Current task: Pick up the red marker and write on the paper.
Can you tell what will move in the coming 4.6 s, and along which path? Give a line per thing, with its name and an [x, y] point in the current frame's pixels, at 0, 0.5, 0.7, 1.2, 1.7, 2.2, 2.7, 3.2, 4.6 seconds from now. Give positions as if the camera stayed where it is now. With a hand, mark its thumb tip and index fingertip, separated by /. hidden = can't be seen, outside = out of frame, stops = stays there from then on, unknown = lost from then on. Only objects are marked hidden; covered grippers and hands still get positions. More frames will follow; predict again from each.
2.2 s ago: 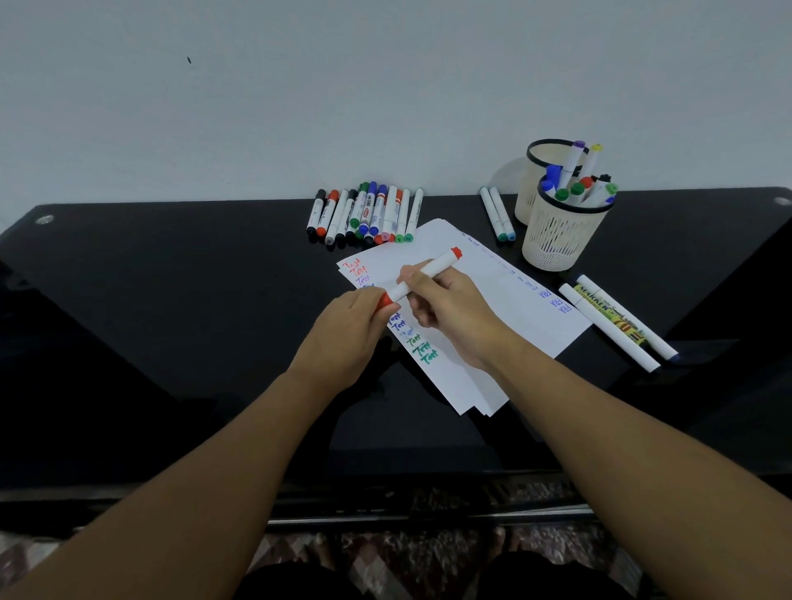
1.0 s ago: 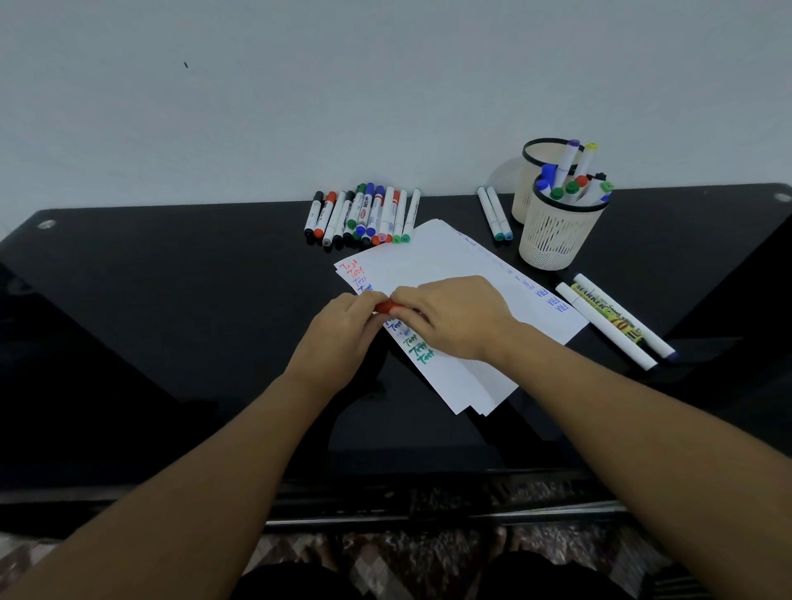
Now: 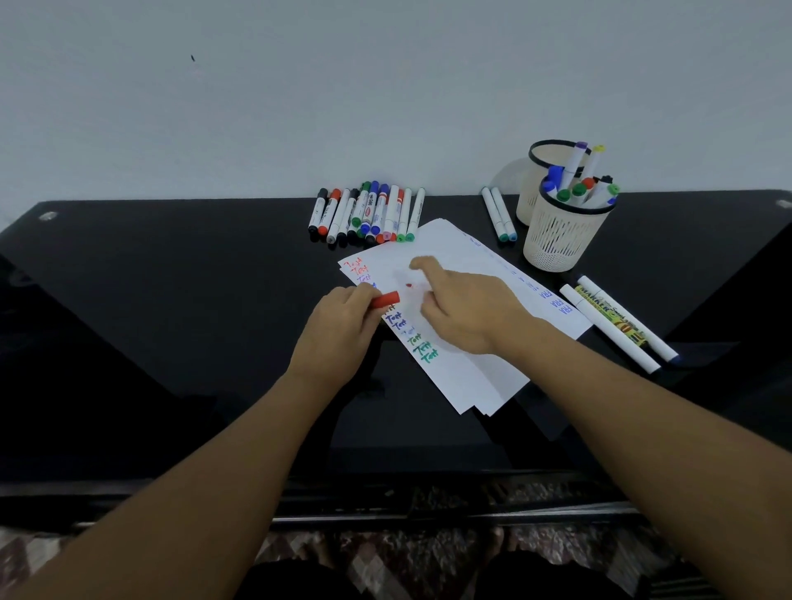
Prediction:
red whiteboard marker: [423, 283] [453, 314] [491, 290] [498, 341] [502, 336] [492, 345] [491, 344] [496, 343] [499, 340]
left hand: [381, 306]/[375, 300] [374, 314]/[365, 281] [393, 332]/[401, 307] [414, 339]/[403, 316] [418, 347]/[412, 316] stops
right hand: [423, 289]/[412, 264] [454, 326]/[452, 297] [461, 283]/[452, 288] [458, 342]/[459, 342] [465, 340]/[469, 335] [460, 350]/[461, 353] [461, 348]/[462, 348] [465, 349]/[465, 351] [470, 344]/[470, 344]

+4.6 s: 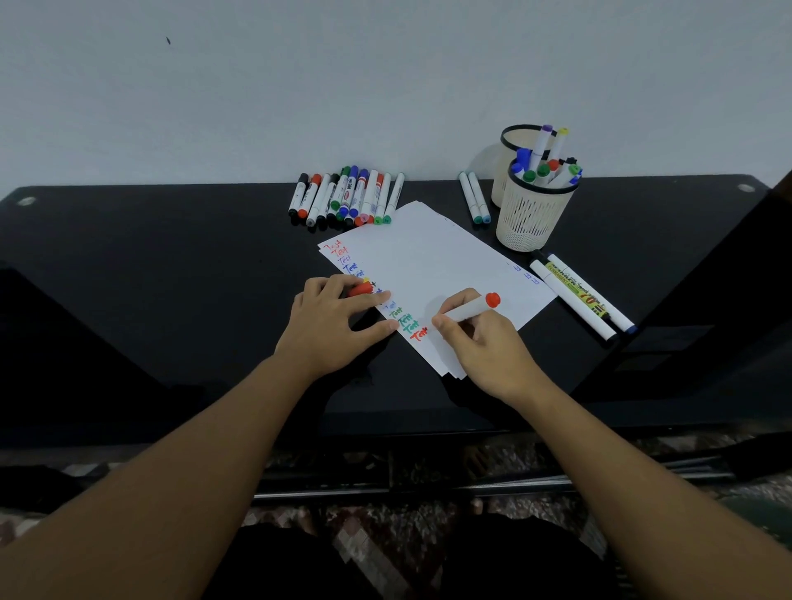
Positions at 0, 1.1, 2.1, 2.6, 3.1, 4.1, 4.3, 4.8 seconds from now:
red whiteboard marker: [465, 312] [433, 296] [419, 303] [424, 305] [427, 306] [447, 299] [466, 221] [547, 110]
red marker cap: [360, 289] [367, 287] [397, 287] [405, 288] [409, 287] [445, 249] hidden hidden
left hand: [391, 319]/[386, 293] [360, 295]/[362, 284] [363, 303]/[359, 274] [366, 302]/[369, 289] stops
right hand: [438, 315]/[439, 316] [425, 300]/[416, 287] [407, 299]/[384, 269] [409, 304]/[395, 273] [414, 301]/[400, 274] [442, 275]/[416, 264] [469, 257]/[470, 226] [533, 106]/[523, 138]

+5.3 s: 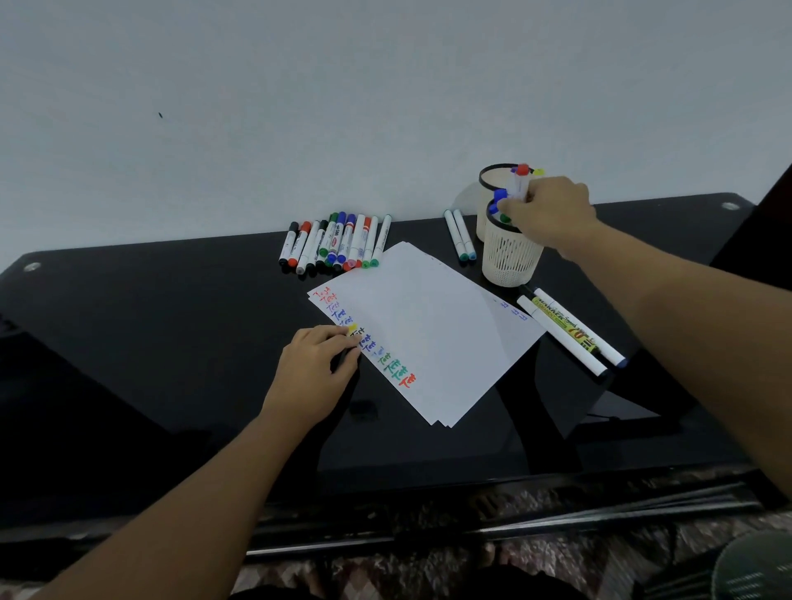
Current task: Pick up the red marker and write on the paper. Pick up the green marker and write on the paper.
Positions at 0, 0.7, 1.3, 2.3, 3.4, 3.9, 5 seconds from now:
white marker with green end: [455, 236] [455, 236] [455, 236] [452, 217] [381, 296] [384, 310] [439, 350]
white marker cap with green tip: hidden hidden hidden hidden [355, 320] [375, 309] [354, 328]
left hand: [352, 351]/[358, 339] [353, 349]/[358, 339] [365, 339]/[359, 323] [365, 337]/[360, 321] [352, 329]/[346, 316] [351, 322]/[343, 297] [354, 346]/[353, 310]
right hand: [500, 195]/[518, 215] [499, 195]/[505, 184] [431, 270]/[445, 256] [456, 247]/[447, 237] [384, 291]/[383, 290] [382, 307]/[377, 311] [422, 353]/[426, 333]

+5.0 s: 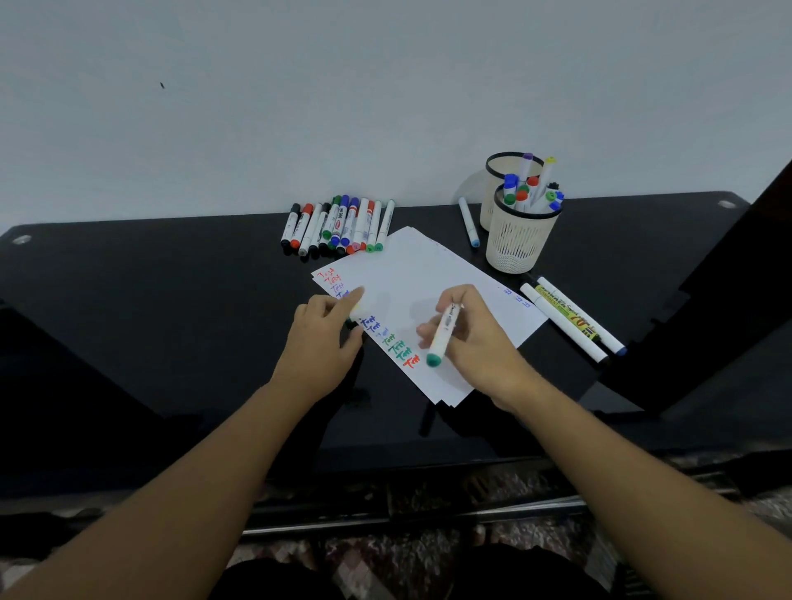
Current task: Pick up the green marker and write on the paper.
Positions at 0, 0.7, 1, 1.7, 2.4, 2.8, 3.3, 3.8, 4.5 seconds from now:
white marker with green end: [444, 333] [475, 345] [470, 349] [472, 348] [476, 346] [480, 344] [478, 344] [481, 343] [471, 350]
white marker cap with green tip: [359, 309] [367, 317] [368, 328] hidden hidden hidden hidden hidden hidden
left hand: [358, 328]/[358, 291] [401, 367]/[390, 332] [396, 360]/[388, 331] stops
right hand: [428, 335]/[433, 315] [438, 354]/[437, 356] [434, 357]/[434, 359] [435, 357]/[434, 358] [438, 357]/[438, 360] [444, 352]/[443, 356] [442, 353]/[441, 357] [445, 350]/[445, 352] [430, 361]/[430, 363]

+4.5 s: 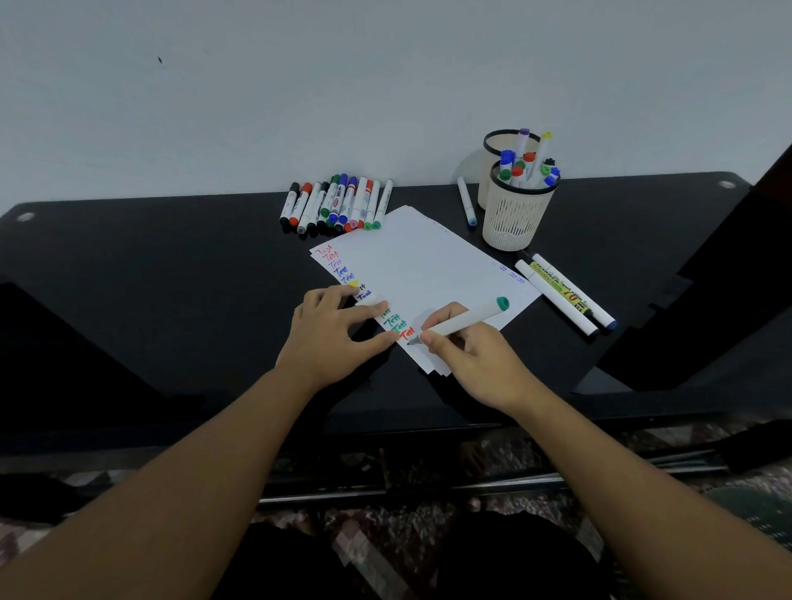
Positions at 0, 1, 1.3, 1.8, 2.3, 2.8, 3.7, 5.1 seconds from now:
white marker with green end: [463, 320] [464, 320] [470, 317] [471, 314] [471, 316] [469, 317] [471, 314] [481, 312]
right hand: [423, 330]/[424, 333] [428, 328]/[428, 330] [435, 324]/[434, 327] [436, 323]/[436, 326] [437, 321]/[435, 326] [434, 323]/[434, 328] [437, 321]/[438, 327] [443, 310]/[443, 311]

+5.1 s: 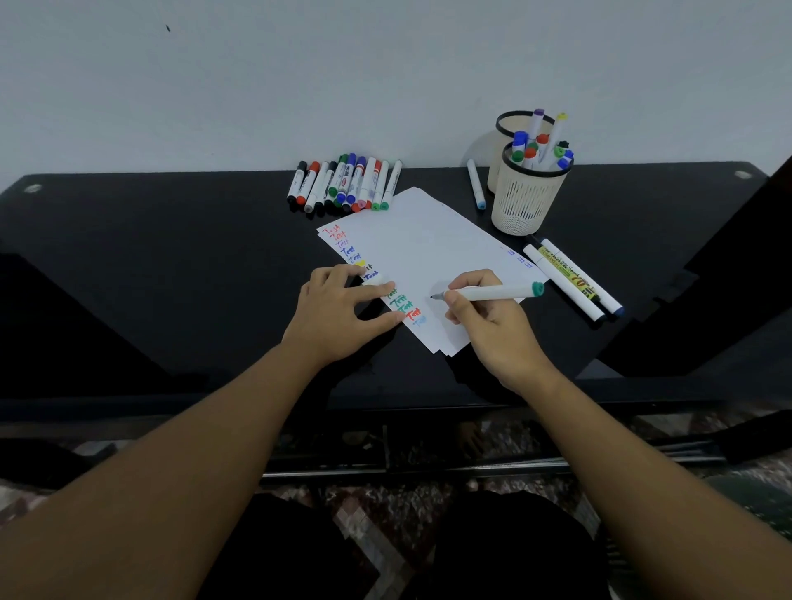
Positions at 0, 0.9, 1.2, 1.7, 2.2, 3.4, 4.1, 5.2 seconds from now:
white marker with green end: [489, 293] [473, 298] [475, 298] [475, 296] [479, 293] [487, 303] [427, 296] [398, 289]
left hand: [397, 311]/[390, 285] [397, 312]/[390, 285] [397, 311]/[390, 284] [397, 310]/[390, 285] [397, 310]/[389, 285] [374, 288]/[375, 257] [357, 286]/[362, 273] [366, 286]/[367, 270]
right hand: [450, 291]/[450, 291] [438, 304]/[435, 307] [437, 308]/[436, 314] [438, 305]/[437, 311] [444, 300]/[443, 305] [454, 295]/[445, 279] [420, 300]/[415, 283] [396, 291]/[381, 269]

